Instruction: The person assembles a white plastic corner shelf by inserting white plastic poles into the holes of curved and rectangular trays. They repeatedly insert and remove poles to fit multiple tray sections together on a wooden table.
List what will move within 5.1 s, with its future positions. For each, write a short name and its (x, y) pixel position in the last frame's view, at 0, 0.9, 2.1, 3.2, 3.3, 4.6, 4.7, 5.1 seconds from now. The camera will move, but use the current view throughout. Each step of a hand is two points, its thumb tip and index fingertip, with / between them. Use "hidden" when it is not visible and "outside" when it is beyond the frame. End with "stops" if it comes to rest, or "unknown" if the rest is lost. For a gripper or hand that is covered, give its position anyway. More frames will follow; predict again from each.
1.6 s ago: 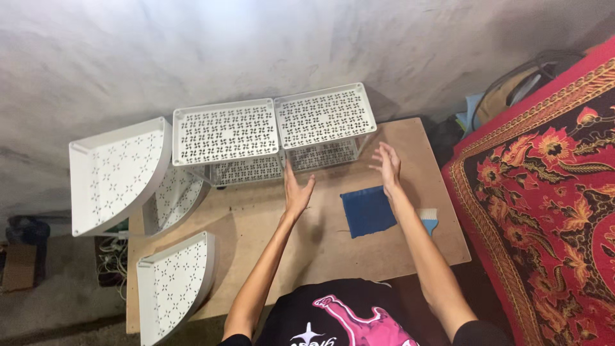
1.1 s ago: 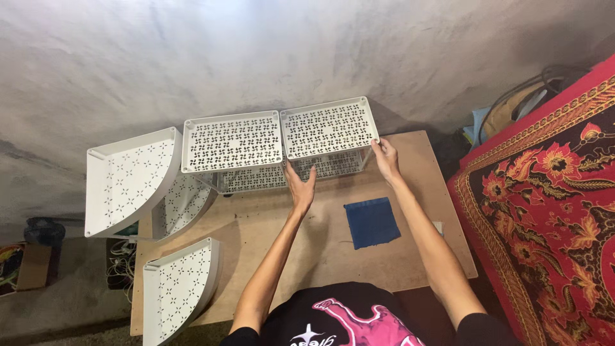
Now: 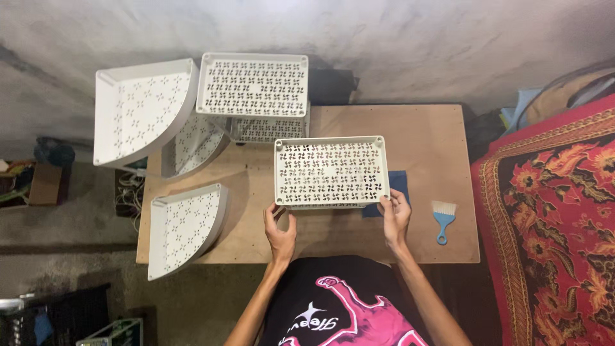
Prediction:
white rectangular perforated tray: (332, 171) (309, 185) (323, 186) (318, 178) (322, 178) (327, 204) (341, 223) (350, 256)
white rectangular perforated tray: (325, 206) hidden hidden hidden hidden (316, 185) stops
left hand: (292, 216)/(279, 203) (272, 219)/(263, 214) (292, 213)/(294, 213) (273, 193)/(279, 188) (272, 187)/(283, 188) (263, 209)/(269, 209) (279, 231)/(285, 230) (300, 257)/(302, 253)
right hand: (384, 197)/(385, 190) (363, 208)/(373, 197) (288, 216)/(282, 215) (315, 214)/(307, 222) (361, 211)/(356, 206) (412, 228)/(400, 205) (406, 229)/(398, 219) (395, 264)/(395, 262)

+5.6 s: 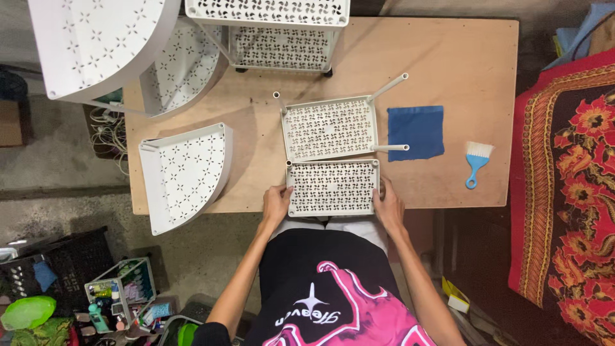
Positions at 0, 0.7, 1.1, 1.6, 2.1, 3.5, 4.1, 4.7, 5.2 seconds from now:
white rectangular perforated tray: (332, 187) (330, 175) (322, 178) stops
white rectangular perforated tray: (329, 129) (329, 129) (331, 120) (329, 117) (331, 116) (324, 117) (323, 113) (317, 109) (321, 120)
white plastic pole: (390, 147) (390, 147) (388, 143) (391, 141) (415, 131) (320, 153) stops
white plastic pole: (289, 163) (289, 163) (289, 163) (289, 163) (289, 163) (289, 163) (282, 141) stops
left hand: (292, 188)/(290, 189) (292, 176)/(286, 174) (368, 166)/(364, 133) (373, 158)/(374, 129) (377, 158)/(375, 128) (286, 168)/(272, 152) (283, 149)/(282, 144) (281, 149)/(275, 135) (286, 149)/(275, 125)
right hand: (375, 191)/(381, 177) (373, 175)/(383, 160) (380, 146)/(393, 135) (384, 140)/(385, 139) (404, 130)/(409, 115) (308, 152)/(307, 136) (284, 144)/(281, 137) (276, 144)/(277, 138) (277, 147)/(274, 137)

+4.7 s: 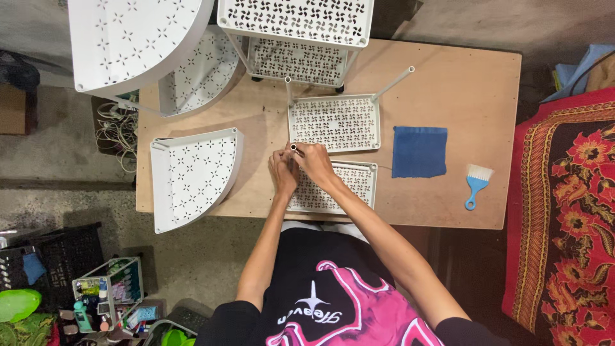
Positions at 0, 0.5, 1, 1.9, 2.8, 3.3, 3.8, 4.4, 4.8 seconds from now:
white rectangular perforated tray: (334, 124) (337, 134) (337, 131) (339, 133) (337, 135) (335, 135) (335, 133) (340, 135) (340, 135)
white plastic pole: (296, 150) (297, 151) (295, 153) (327, 176) (332, 170) stops
white plastic pole: (289, 91) (289, 91) (289, 91) (289, 91) (289, 91) (301, 93) (300, 105) (332, 175) (333, 176)
left hand: (294, 159)/(290, 145) (299, 159)/(290, 135) (298, 155)/(290, 137) (292, 157)/(293, 137) (308, 141)/(286, 116) (319, 144)/(289, 113) (319, 144)/(289, 114) (311, 141)/(294, 116) (310, 138)/(291, 115)
right hand: (292, 153)/(293, 147) (293, 156)/(290, 146) (294, 157)/(288, 151) (342, 182)/(333, 176) (292, 105)/(302, 88) (294, 92)/(295, 96) (297, 121)/(294, 100) (320, 187)/(314, 181) (362, 152)/(363, 143)

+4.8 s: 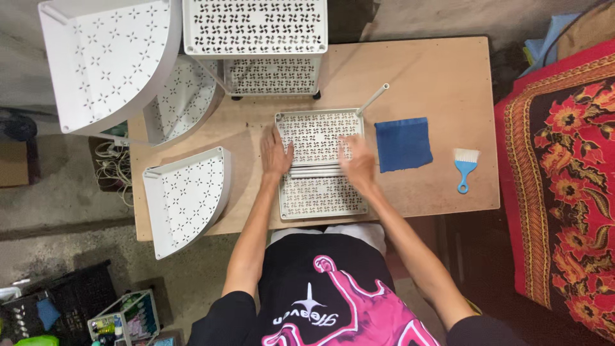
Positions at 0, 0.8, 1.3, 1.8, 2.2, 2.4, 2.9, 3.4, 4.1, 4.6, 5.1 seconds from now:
white rectangular perforated tray: (320, 136) (318, 138) (318, 137) (321, 139) (321, 139) (321, 139) (325, 138) (325, 138) (325, 192) (324, 192) (354, 176)
white plastic pole: (373, 99) (372, 97) (377, 90) (316, 189) (313, 182) (325, 183) (325, 183) (325, 183) hidden hidden hidden
left hand: (292, 144)/(271, 124) (349, 161)/(343, 109) (346, 156)/(340, 109) (278, 162)/(274, 151) (283, 191)/(274, 178) (284, 188)/(273, 176) (292, 161)/(278, 148) (287, 162)/(281, 153) (286, 212)/(283, 206) (282, 207)/(283, 194) (312, 175)/(307, 162)
right hand: (340, 149)/(340, 140) (370, 97)/(376, 97) (382, 94)/(378, 85) (315, 194)/(310, 188) (314, 186)/(310, 179) (351, 164)/(353, 155) (367, 159)/(370, 150) (368, 158)/(372, 151) (366, 213)/(371, 206) (361, 193)/(365, 186) (384, 189)/(377, 185)

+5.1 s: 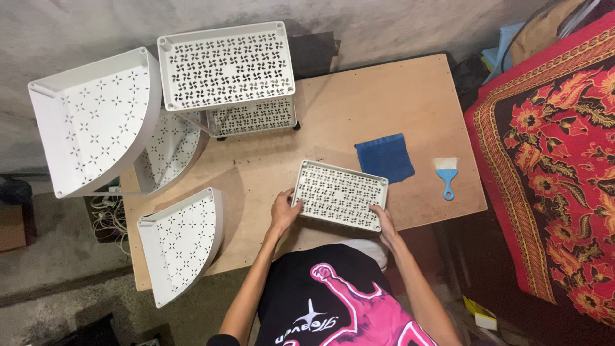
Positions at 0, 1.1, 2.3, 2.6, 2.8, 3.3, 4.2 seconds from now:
white rectangular perforated tray: (340, 196) (350, 110) (347, 105) stops
white rectangular perforated tray: (227, 66) (227, 66) (227, 66) (229, 80) (241, 112) (293, 177) (299, 188)
white wheeled tray with poles: (253, 116) (253, 116) (253, 116) (252, 126) (260, 155) hidden hidden
left hand: (300, 201)/(294, 188) (299, 200)/(294, 190) (209, 122)/(176, 114) (198, 134)/(192, 125) (205, 162)/(201, 156) (254, 223)/(249, 217) (243, 214)/(257, 225)
right hand: (371, 205)/(365, 201) (360, 132)/(359, 139) (305, 88)/(316, 71) (282, 102)/(295, 73) (297, 134)/(309, 102) (351, 198)/(363, 169) (368, 205)/(354, 189)

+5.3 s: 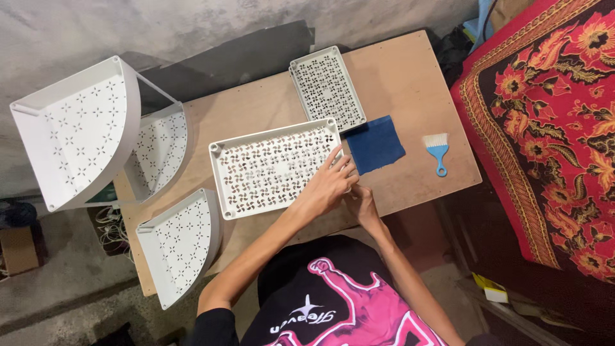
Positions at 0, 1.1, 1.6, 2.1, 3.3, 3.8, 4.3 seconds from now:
white rectangular perforated tray: (279, 168) (279, 170) (284, 167) (281, 170) (262, 174) (284, 175) (373, 189)
left hand: (339, 194)/(352, 180) (345, 187)/(351, 182) (320, 209)/(303, 196) (234, 216)/(239, 206) (177, 211)/(193, 180) (225, 199)/(221, 174) (299, 206)/(303, 183)
right hand: (345, 193)/(344, 190) (363, 184)/(347, 175) (340, 158)/(334, 151) (329, 153)/(327, 142) (253, 231)/(233, 233) (332, 164)/(346, 131) (429, 154)/(420, 153)

